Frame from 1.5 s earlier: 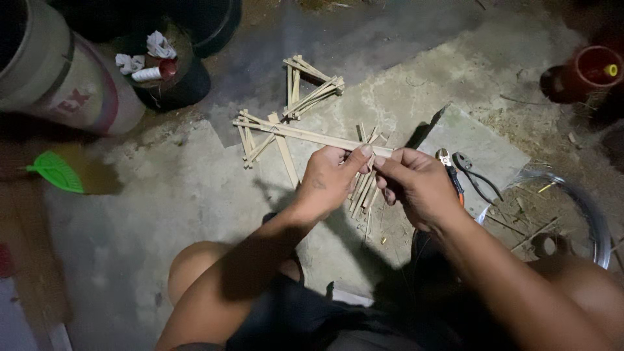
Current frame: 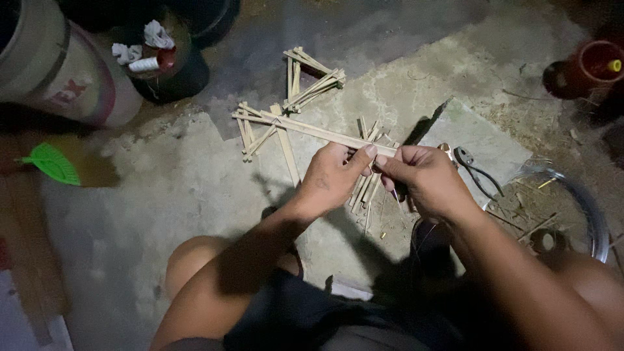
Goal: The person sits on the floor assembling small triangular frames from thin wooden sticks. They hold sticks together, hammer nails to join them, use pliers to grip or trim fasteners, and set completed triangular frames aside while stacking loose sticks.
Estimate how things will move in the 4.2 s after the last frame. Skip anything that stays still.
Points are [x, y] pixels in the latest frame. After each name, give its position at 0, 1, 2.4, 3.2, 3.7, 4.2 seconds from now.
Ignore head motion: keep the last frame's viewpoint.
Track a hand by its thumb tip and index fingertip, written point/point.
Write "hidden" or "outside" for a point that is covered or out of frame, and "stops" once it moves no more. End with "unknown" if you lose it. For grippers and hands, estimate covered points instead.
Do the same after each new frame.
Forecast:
left hand: [371, 148]/[369, 163] [368, 167]/[365, 164] [364, 149]/[354, 146] [351, 140]/[348, 167] [357, 170]/[355, 187] [354, 168]/[340, 170]
right hand: [381, 160]/[382, 175] [390, 146]/[389, 138] [388, 148]/[387, 154] [365, 169]/[364, 171] [375, 177]/[372, 177] [366, 164]/[368, 161]

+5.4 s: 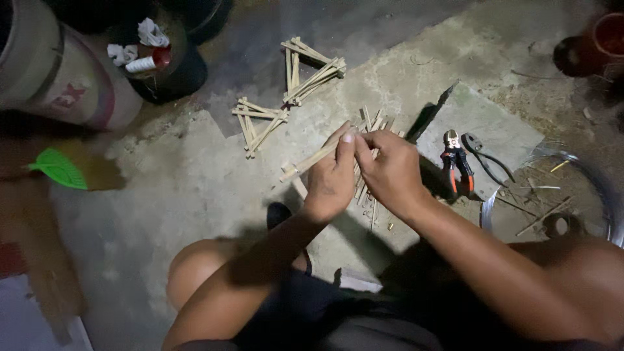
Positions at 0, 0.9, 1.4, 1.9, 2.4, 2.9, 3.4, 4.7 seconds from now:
triangular wooden stick frame: [312, 159] [322, 162] [311, 153] [317, 158] [301, 144] [296, 144] [302, 147] [313, 157]
orange and black cutting pliers: [455, 160] [455, 160] [455, 160] [455, 160] [455, 160] [452, 152] [411, 142] [372, 163]
left hand: [346, 137]/[348, 126] [356, 144]/[357, 122] [352, 139]/[354, 125] [354, 142]/[355, 124] [354, 133]/[359, 121] [344, 128]/[347, 110] [338, 122]/[336, 98] [347, 131]/[346, 106]
right hand: [355, 139]/[360, 139] [373, 129]/[371, 144] [368, 143]/[371, 129] [368, 139]/[372, 140] [406, 120]/[401, 124] [435, 165]/[466, 157] [401, 162]/[398, 150] [370, 189]/[360, 180]

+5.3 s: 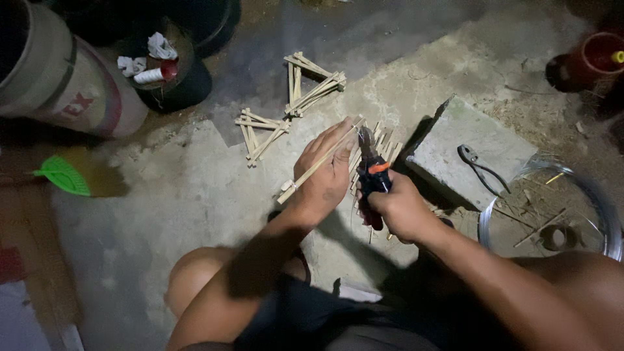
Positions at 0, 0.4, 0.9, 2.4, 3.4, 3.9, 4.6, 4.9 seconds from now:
triangular wooden stick frame: [314, 167] [289, 155] [288, 151] [292, 143] [278, 137] [284, 138] [282, 143] [285, 139]
orange and black cutting pliers: [373, 173] [393, 155] [441, 164] [445, 170] stops
gray slip-joint pliers: [480, 169] [480, 169] [480, 169] [549, 66] [371, 164] [369, 164] [373, 174] [380, 173]
left hand: [349, 142]/[348, 118] [330, 128]/[332, 108] [340, 141]/[346, 127] [339, 134]/[342, 121] [332, 130]/[340, 116] [336, 134]/[341, 119] [340, 142]/[349, 124] [335, 133]/[339, 119]
right hand: [369, 201]/[361, 195] [392, 169]/[384, 160] [444, 162]/[465, 151] [501, 127]/[513, 72] [391, 198]/[374, 147] [391, 196]/[374, 144] [390, 190]/[380, 214] [377, 192]/[366, 190]

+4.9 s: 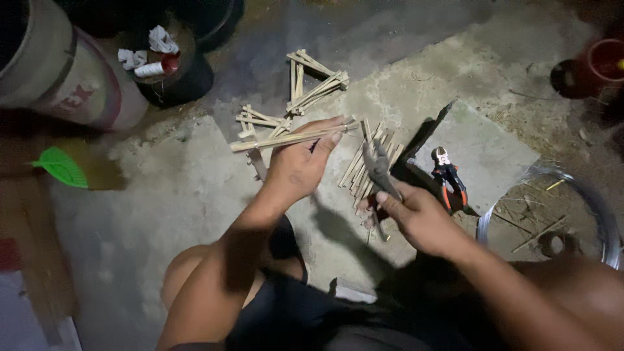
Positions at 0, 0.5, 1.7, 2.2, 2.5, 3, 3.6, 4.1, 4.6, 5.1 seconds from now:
triangular wooden stick frame: [285, 139] [297, 145] [303, 155] [284, 135] [293, 135] [300, 140] [290, 141] [296, 134] [302, 142] [291, 135]
gray slip-joint pliers: [380, 175] [371, 160] [368, 165] [382, 169] [374, 161] [370, 157] [377, 170] [372, 160] [367, 161] [381, 168]
left hand: [336, 135]/[341, 120] [338, 143]/[339, 131] [341, 140]/[344, 126] [338, 134]/[341, 124] [343, 137]/[343, 132] [342, 139]/[342, 132] [344, 140]/[349, 128] [343, 140]/[346, 136] [343, 143]/[342, 136] [343, 138]/[346, 132]
right hand: [377, 195]/[365, 193] [393, 204]/[386, 147] [373, 188]/[373, 188] [388, 196]/[379, 165] [401, 200]/[389, 147] [396, 189]/[385, 146] [387, 187]/[361, 183] [398, 195]/[388, 148] [383, 188]/[377, 164] [386, 191]/[378, 169]

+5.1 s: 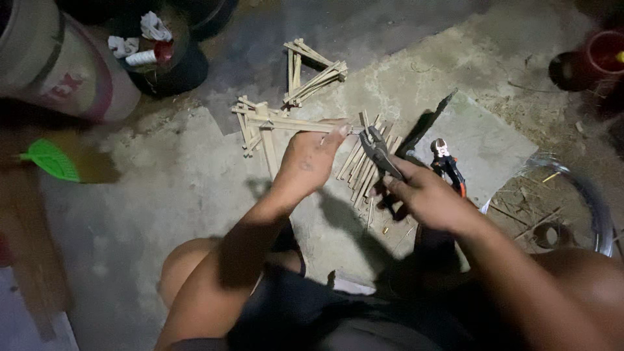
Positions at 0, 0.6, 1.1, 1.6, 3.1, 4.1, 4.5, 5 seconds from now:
triangular wooden stick frame: [291, 126] [298, 126] [295, 125] [297, 125] [283, 131] [303, 167] [325, 168] [328, 168]
orange and black cutting pliers: [446, 165] [446, 165] [446, 165] [446, 165] [446, 165] [366, 162] stops
gray slip-joint pliers: [382, 159] [370, 148] [375, 158] [376, 148] [476, 153] [482, 165] stops
left hand: [344, 129]/[347, 123] [342, 130]/[342, 124] [341, 127]/[343, 120] [342, 131]/[344, 125] [332, 125]/[346, 130] [339, 133]/[340, 113] [350, 143]/[347, 117] [350, 146]/[348, 120]
right hand: [387, 182]/[379, 161] [393, 180]/[385, 141] [379, 178]/[369, 176] [402, 178]/[388, 133] [457, 163]/[490, 146] [363, 185]/[364, 156] [362, 185]/[363, 148] [361, 187]/[357, 181]

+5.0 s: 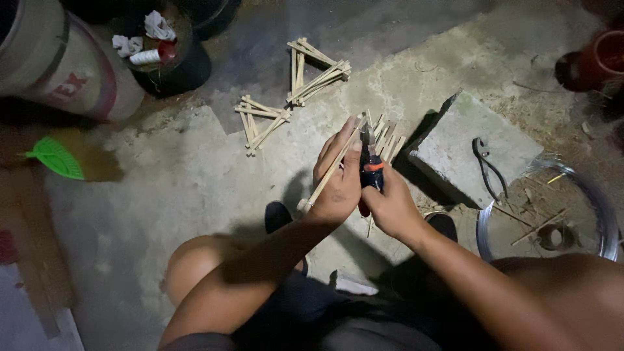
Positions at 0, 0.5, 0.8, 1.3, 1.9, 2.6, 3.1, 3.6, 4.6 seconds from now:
triangular wooden stick frame: [331, 169] [332, 188] [330, 202] [296, 154] [292, 147] [290, 145] [306, 138] [369, 163] [213, 52]
orange and black cutting pliers: [371, 167] [363, 206] [359, 230] [393, 160] [381, 167] [377, 165] [431, 133] [444, 151] [442, 155]
left hand: [354, 147]/[351, 120] [353, 170]/[353, 178] [350, 190]/[354, 214] [340, 141]/[352, 156] [334, 133]/[342, 157] [335, 128]/[348, 152] [352, 168]/[335, 162] [356, 206]/[361, 189] [244, 84]/[242, 68]
right hand: [364, 188]/[360, 181] [357, 215]/[351, 222] [355, 238]/[350, 242] [381, 185]/[397, 157] [377, 188]/[396, 151] [375, 188]/[397, 149] [417, 155]/[435, 139] [418, 144]/[429, 144] [406, 148]/[400, 149]

